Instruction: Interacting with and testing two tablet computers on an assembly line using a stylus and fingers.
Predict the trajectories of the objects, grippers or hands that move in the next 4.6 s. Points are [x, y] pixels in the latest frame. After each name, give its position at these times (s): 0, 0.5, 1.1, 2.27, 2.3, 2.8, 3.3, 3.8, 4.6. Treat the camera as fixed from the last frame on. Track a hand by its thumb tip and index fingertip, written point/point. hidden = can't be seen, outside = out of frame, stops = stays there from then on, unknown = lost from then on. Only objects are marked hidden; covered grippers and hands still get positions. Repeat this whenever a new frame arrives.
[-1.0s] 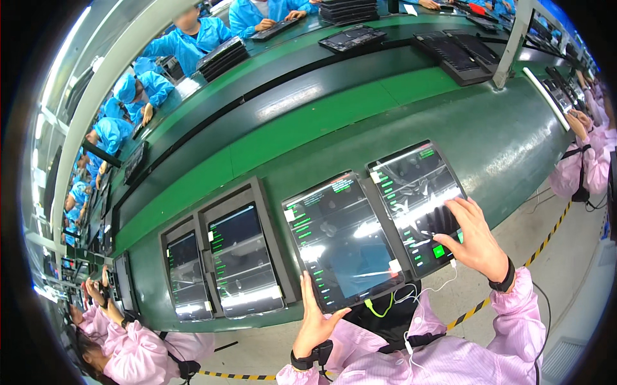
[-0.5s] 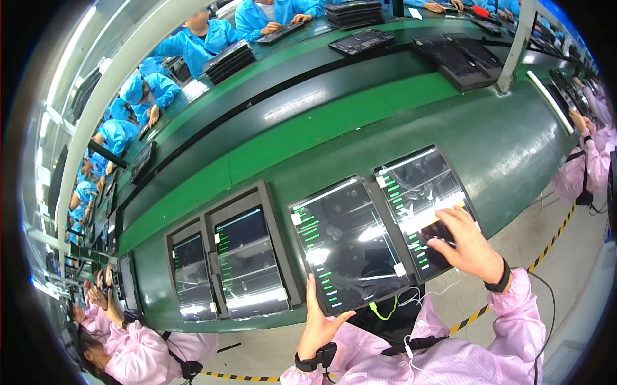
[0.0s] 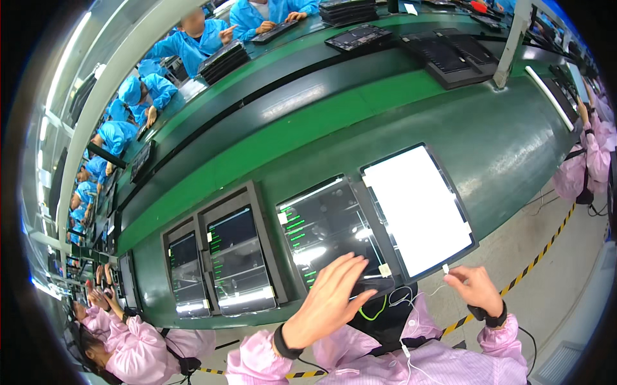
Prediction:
white earphone cable with plug: [444, 277] [441, 277] [440, 277] [367, 311] [365, 311] [399, 307] [451, 278] [455, 273] [467, 272]
short lime-green cable with plug: [370, 318] [370, 318] hidden [356, 305] [354, 305] [394, 299] [438, 271] [441, 269] [448, 274]
left hand: [369, 293]/[362, 260] [406, 268]/[398, 235] [407, 296]/[407, 267] [341, 309]/[292, 277] [341, 309]/[292, 277] [333, 308]/[290, 276] [380, 215]/[353, 180] [392, 190]/[359, 155] [387, 203]/[357, 161]
right hand: [448, 277]/[451, 274] [440, 276]/[441, 277] [438, 276]/[440, 278] [359, 316]/[374, 312] [359, 315]/[375, 313] [398, 311]/[411, 312] [440, 276]/[451, 283] [441, 274]/[454, 283] [454, 274]/[457, 277]

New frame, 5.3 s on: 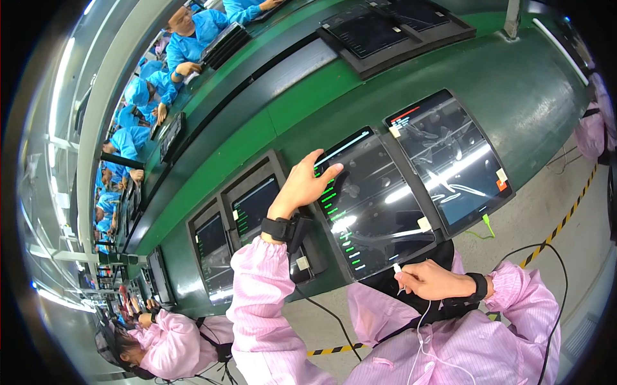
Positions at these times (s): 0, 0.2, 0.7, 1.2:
left hand: [340, 167]/[317, 151] [344, 171]/[317, 150] [351, 191]/[319, 147] [344, 223]/[306, 181]
right hand: [399, 277]/[403, 285] [400, 272]/[404, 283] [400, 274]/[406, 283] [441, 350]/[422, 351]

